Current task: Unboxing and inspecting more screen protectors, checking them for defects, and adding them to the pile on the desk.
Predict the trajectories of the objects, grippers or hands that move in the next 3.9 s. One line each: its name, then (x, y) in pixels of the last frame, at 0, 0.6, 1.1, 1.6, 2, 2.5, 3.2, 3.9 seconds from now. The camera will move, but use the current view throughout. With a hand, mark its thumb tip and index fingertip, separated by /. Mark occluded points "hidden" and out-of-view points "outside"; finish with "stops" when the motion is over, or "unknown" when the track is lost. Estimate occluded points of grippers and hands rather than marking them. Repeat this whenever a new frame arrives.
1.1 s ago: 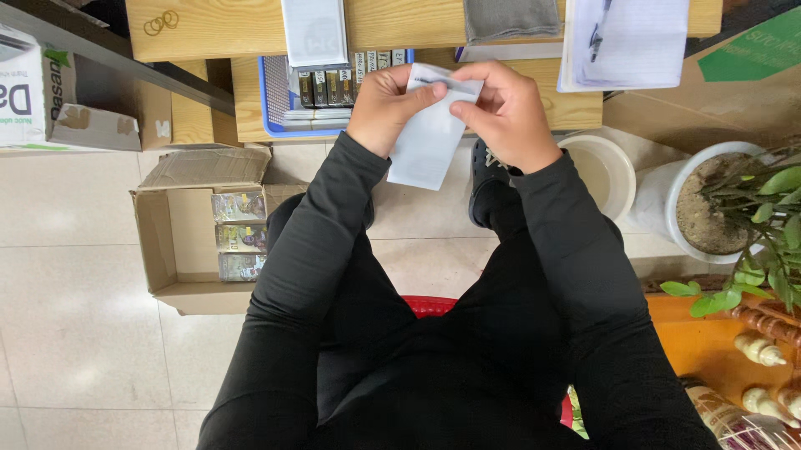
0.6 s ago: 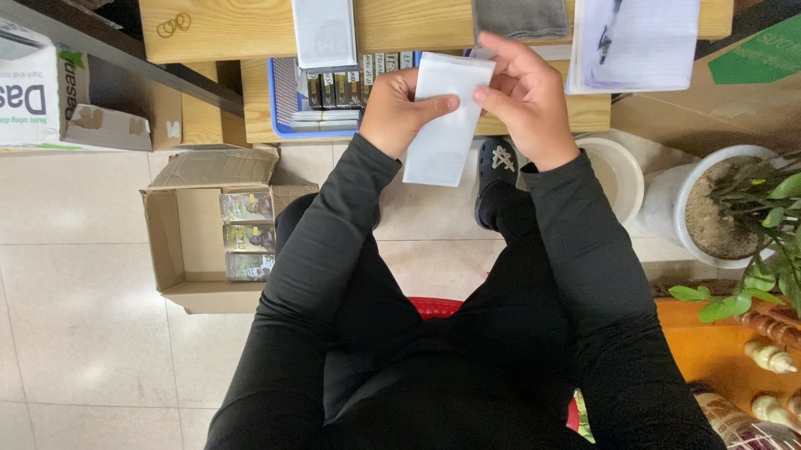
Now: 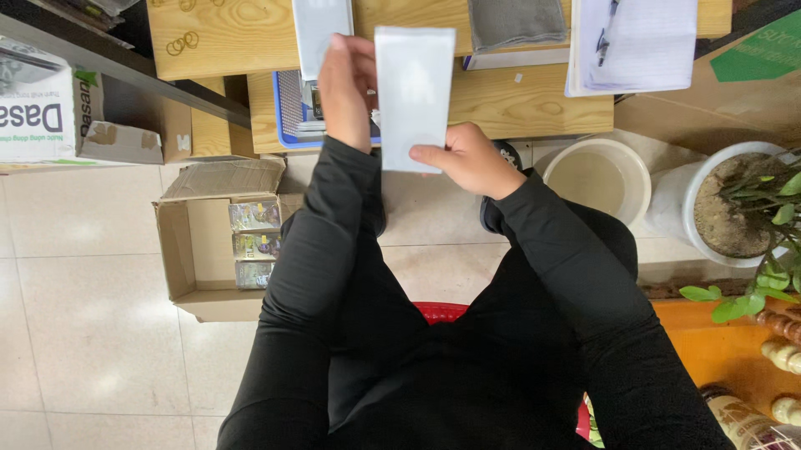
screen protector in white sleeve: (414, 99) (486, 113) (489, 134) (471, 149) (409, 78) (456, 128) (442, 134) (392, 46)
left hand: (335, 46)/(379, 61) (463, 107)/(453, 131) (492, 136)/(470, 146) (474, 118)/(477, 126) (378, 43)/(394, 37) (451, 95)/(445, 106) (440, 84)/(439, 95) (389, 55)/(353, 25)
right hand: (414, 158)/(406, 156) (510, 62)/(504, 87) (494, 64)/(534, 100) (473, 80)/(523, 106) (426, 145)/(428, 151) (482, 82)/(488, 111) (468, 92)/(467, 98) (431, 116)/(454, 149)

